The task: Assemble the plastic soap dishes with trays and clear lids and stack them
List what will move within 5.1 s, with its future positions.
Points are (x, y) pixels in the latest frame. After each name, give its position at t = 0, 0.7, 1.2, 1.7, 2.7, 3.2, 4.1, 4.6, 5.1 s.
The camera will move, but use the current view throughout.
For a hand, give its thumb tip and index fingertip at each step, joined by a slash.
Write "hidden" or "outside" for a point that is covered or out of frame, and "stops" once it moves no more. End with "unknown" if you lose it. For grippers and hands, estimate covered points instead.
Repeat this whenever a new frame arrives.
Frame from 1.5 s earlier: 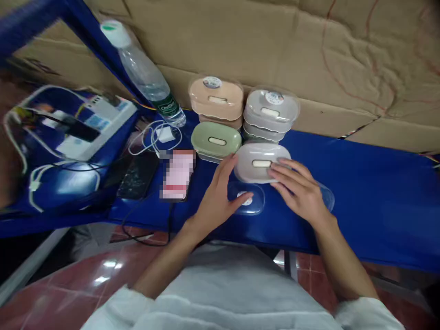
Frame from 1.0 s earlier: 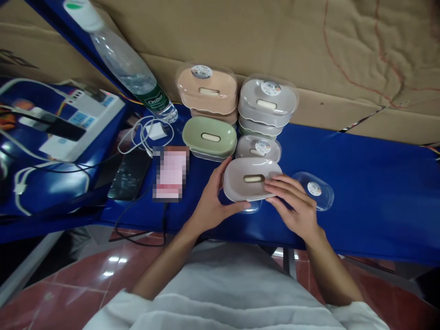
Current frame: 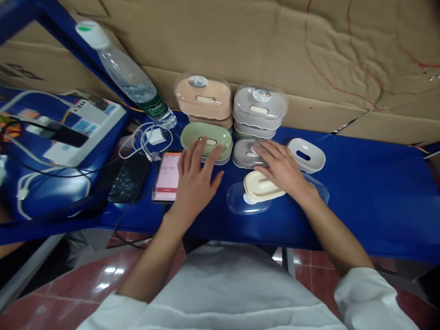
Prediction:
cream soap dish tray: (263, 186) hidden hidden (345, 175) (347, 183) stops
green soap dish shell: (207, 141) (216, 143) (217, 147) (218, 144) (254, 149) (275, 156) stops
cream soap dish tray: hidden hidden hidden hidden (261, 171) (302, 156) stops
gray soap dish shell: (251, 153) (253, 172) (253, 172) (253, 172) (253, 172) (261, 176) (263, 176) (263, 183) (272, 179)
clear lid with sticker: (252, 149) (274, 152) (274, 152) (274, 152) (274, 152) hidden hidden hidden hidden
gray soap dish shell: hidden hidden hidden hidden (208, 150) (221, 165) (222, 170) (224, 177) (225, 167)
clear lid with sticker: hidden hidden hidden hidden (211, 149) (224, 148) (219, 148) hidden hidden
left hand: (222, 170)/(221, 146) (223, 177)/(232, 164) (242, 233)/(250, 210) (221, 163)/(228, 148) (211, 165)/(221, 146) (219, 161)/(221, 147) (216, 177)/(228, 170) (223, 167)/(230, 151) (217, 158)/(222, 144)
right hand: (256, 166)/(254, 147) (293, 190)/(289, 166) unknown

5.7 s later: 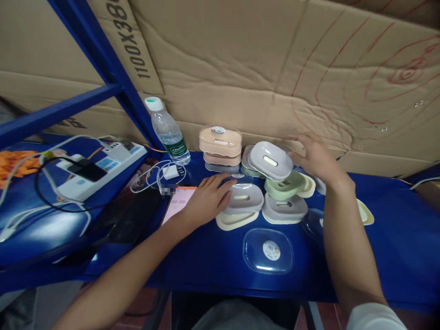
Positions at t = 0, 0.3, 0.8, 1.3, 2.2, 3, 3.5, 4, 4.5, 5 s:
gray soap dish shell: (242, 198) (242, 198) (240, 209) stops
gray soap dish shell: (271, 160) (265, 169) (243, 174) (254, 179) (282, 165) hidden hidden hidden hidden hidden
cream soap dish tray: hidden hidden hidden (256, 178) (240, 175) (246, 182) (249, 183) stops
gray soap dish shell: (260, 158) (260, 158) (260, 158) (260, 158) (260, 158) (259, 158) (257, 158) (261, 159) (263, 157) (286, 160)
left hand: (229, 191)/(236, 182) (229, 191)/(237, 182) (233, 187)/(234, 168) (227, 179)/(234, 175) (225, 176)/(226, 176) (238, 197)/(239, 179) (240, 198)/(243, 179) (240, 199)/(243, 182) (238, 198)/(242, 184) (238, 198)/(241, 185)
right hand: (286, 149)/(283, 138) (264, 171)/(256, 152) (249, 166)/(233, 161) (258, 165)/(247, 160) (279, 153)/(274, 147) (263, 162)/(259, 148) (265, 160)/(255, 157) (263, 164)/(261, 161) (272, 162)/(255, 149) (262, 167)/(248, 161)

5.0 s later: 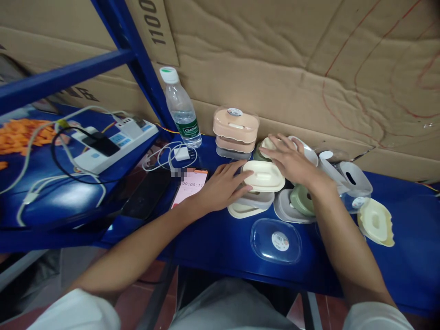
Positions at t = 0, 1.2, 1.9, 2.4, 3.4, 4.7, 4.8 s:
gray soap dish shell: (254, 199) (254, 199) (254, 199) (256, 197) (244, 203) stops
cream soap dish tray: (263, 176) (264, 177) (264, 174) (265, 166) (268, 169) stops
cream soap dish tray: (273, 147) hidden hidden hidden (315, 151) stops
green soap dish shell: (261, 153) (269, 156) (272, 152) (297, 155) hidden (301, 171) (301, 171)
peach soap dish shell: (236, 124) (236, 124) (236, 124) (236, 124) (241, 145) (273, 145) (273, 145)
cream soap dish tray: hidden hidden hidden hidden (239, 146) (254, 184) (257, 186)
left hand: (250, 187)/(254, 174) (251, 189)/(253, 175) (252, 189)/(251, 177) (257, 199)/(262, 174) (234, 158)/(226, 129) (225, 154)/(221, 129) (224, 156)/(219, 130)
right hand: (276, 157)/(262, 150) (283, 153)/(274, 154) (278, 159)/(273, 157) (310, 144)/(302, 143) (262, 135)/(254, 124) (247, 168)/(236, 162) (247, 174)/(238, 168)

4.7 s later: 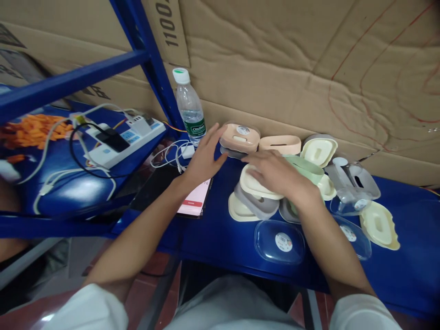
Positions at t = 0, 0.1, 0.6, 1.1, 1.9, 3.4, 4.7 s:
cream soap dish tray: (260, 182) (263, 185) (286, 203) stops
peach soap dish shell: (240, 139) (240, 139) (236, 141) (236, 143) (245, 151) (283, 135) (320, 145)
clear lid with sticker: (241, 134) (241, 134) (237, 137) (239, 136) (259, 126) hidden hidden
cream soap dish tray: hidden hidden hidden hidden (246, 159) (238, 186) (238, 186)
left hand: (231, 153)/(228, 128) (229, 155)/(226, 130) (233, 157)/(227, 136) (236, 153)/(229, 126) (238, 153)/(228, 128) (229, 158)/(232, 140) (228, 149)/(224, 138)
right hand: (252, 168)/(242, 161) (252, 174)/(243, 167) (268, 156)/(252, 149) (254, 152)/(240, 133) (270, 139)/(257, 120) (286, 143)/(278, 133) (290, 143)/(282, 137)

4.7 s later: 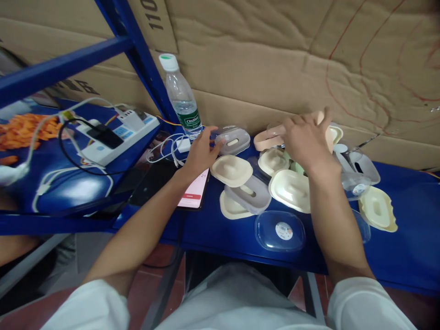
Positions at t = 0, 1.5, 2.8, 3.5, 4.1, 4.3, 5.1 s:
gray soap dish shell: (248, 193) (248, 193) (255, 215) (258, 229) (256, 238) (255, 234) (253, 240)
cream soap dish tray: (234, 206) (234, 206) (243, 231) (235, 240) (250, 252) (251, 247) (252, 242)
peach soap dish shell: (318, 131) (310, 140) stops
gray soap dish shell: (232, 141) (243, 149) (222, 134) stops
cream soap dish tray: hidden (243, 154) (233, 161) stops
left hand: (223, 141)/(219, 130) (240, 159)/(243, 143) (248, 233)/(253, 214) (235, 245)/(245, 229) (238, 255)/(244, 229) (236, 252)/(245, 238) (233, 258)/(238, 251)
right hand: (287, 130)/(279, 126) (247, 150)/(249, 148) (325, 219)/(305, 189) (273, 257)/(276, 233) (269, 266)/(268, 246) (270, 261)/(265, 248) (267, 265)/(257, 249)

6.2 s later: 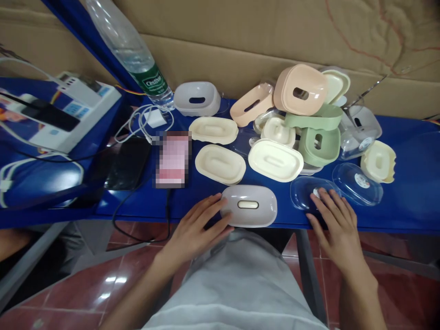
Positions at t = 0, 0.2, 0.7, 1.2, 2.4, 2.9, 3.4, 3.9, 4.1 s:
clear lid with sticker: (314, 194) (300, 195) (257, 202) (257, 203) hidden hidden (418, 166) stops
clear lid with sticker: (357, 184) (357, 184) (357, 184) (357, 184) (357, 184) (357, 184) (357, 184) (327, 196) (326, 193)
gray soap dish shell: (248, 205) (253, 205) (256, 205) (255, 205) hidden hidden (417, 168) stops
cream soap dish tray: (220, 164) (220, 164) (220, 164) (220, 164) (214, 145) (215, 153) (225, 168) (232, 187) (232, 185)
left hand: (227, 226)/(231, 218) (235, 223)/(238, 214) (238, 228)/(240, 214) (237, 225)/(241, 214) (217, 198)/(226, 182) (215, 199)/(223, 184) (225, 203)/(237, 195) (229, 207)/(232, 195) (228, 205)/(231, 197)
right hand: (311, 216)/(314, 195) (301, 214)/(299, 198) (264, 226)/(246, 221) (268, 220)/(260, 205) unknown

